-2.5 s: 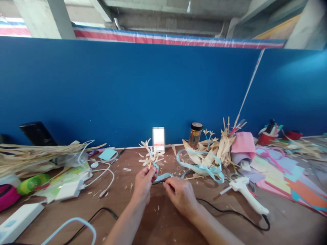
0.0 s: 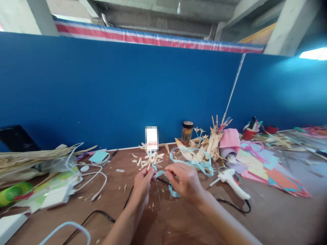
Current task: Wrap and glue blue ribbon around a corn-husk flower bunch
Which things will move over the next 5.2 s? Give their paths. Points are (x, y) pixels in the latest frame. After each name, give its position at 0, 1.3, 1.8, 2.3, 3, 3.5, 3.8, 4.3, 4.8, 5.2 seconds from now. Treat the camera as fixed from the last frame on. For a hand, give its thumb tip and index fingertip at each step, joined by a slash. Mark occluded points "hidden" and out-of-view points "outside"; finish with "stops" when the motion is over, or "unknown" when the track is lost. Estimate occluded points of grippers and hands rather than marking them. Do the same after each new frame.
light blue ribbon: (162, 174) (174, 189) (171, 195) (171, 195) (170, 195) stops
white hot glue gun: (229, 179) (251, 170) (231, 175) (227, 178) (223, 177) (193, 167) (173, 167) (178, 168) (176, 172) (176, 171)
right hand: (171, 174)/(168, 173) (245, 182)/(245, 177) (237, 187)/(241, 198) (235, 189)/(226, 189) (232, 185)/(221, 189) (200, 175)/(191, 172) (183, 168)/(172, 174) (184, 174)/(175, 175) (182, 177)/(173, 178) (182, 175)/(173, 181)

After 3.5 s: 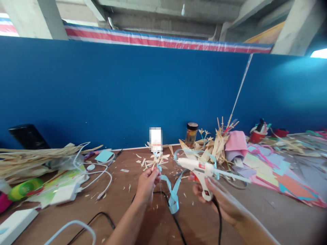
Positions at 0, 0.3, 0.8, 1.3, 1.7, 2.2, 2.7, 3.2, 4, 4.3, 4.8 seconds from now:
white hot glue gun: (199, 170) (178, 169) (182, 170) (180, 172) stops
right hand: (206, 178)/(197, 175) (188, 170)/(177, 176) (189, 176)/(180, 177) (187, 179)/(178, 180) (188, 177)/(178, 183) (188, 177)/(179, 182) (187, 179)/(179, 182) (185, 180)/(179, 184) (186, 180)/(179, 182) stops

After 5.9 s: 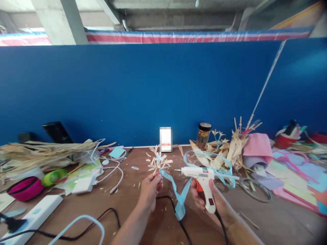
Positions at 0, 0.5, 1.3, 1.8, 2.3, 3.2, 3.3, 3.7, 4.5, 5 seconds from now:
corn-husk flower bunch: (158, 163) (160, 162) (164, 165) (165, 165) (166, 166) stops
white hot glue gun: (202, 177) (199, 177) (194, 180) (192, 182) stops
left hand: (163, 174)/(162, 174) (165, 175)/(165, 176) (169, 178)/(167, 178) (168, 179)/(167, 178) (169, 179)/(168, 180) stops
right hand: (208, 179)/(194, 185) (205, 181)/(188, 182) (198, 187)/(187, 188) (195, 191)/(185, 194) (196, 189)/(186, 196) (194, 190)/(189, 201) (194, 190)/(189, 201) (193, 192)/(189, 203) (196, 189)/(190, 201) (195, 190)/(185, 199)

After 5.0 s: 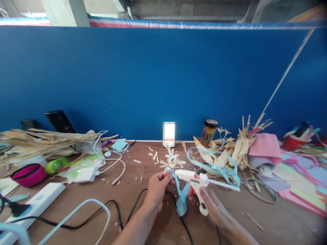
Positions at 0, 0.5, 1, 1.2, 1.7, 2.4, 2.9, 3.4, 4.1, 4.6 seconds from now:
white hot glue gun: (196, 180) (195, 181) (197, 179) (196, 180) (194, 182) (198, 180) (204, 183) (204, 183) (197, 184) (198, 180)
right hand: (200, 187)/(189, 195) (198, 187)/(194, 200) (201, 187)/(193, 198) (199, 187)/(194, 200) (198, 189)/(195, 202) (202, 190)/(191, 187) (201, 187)/(194, 193) (199, 187)/(193, 191) (198, 191)/(190, 190) (202, 187)/(190, 186)

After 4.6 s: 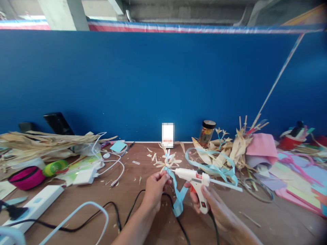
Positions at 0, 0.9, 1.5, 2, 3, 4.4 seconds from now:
right hand: (200, 187)/(188, 186) (198, 187)/(191, 197) (196, 189)/(193, 202) (196, 188)/(195, 202) (195, 190)/(194, 204) (194, 192)/(195, 205)

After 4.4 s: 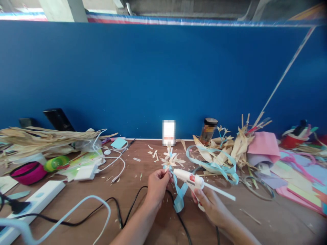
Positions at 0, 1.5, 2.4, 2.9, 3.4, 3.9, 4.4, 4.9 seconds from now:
right hand: (195, 189)/(196, 202) (195, 188)/(195, 201) (195, 189)/(195, 201) (195, 188)/(194, 200) (199, 183)/(194, 195) (199, 185)/(192, 194) (198, 185)/(192, 193) (198, 184)/(191, 192)

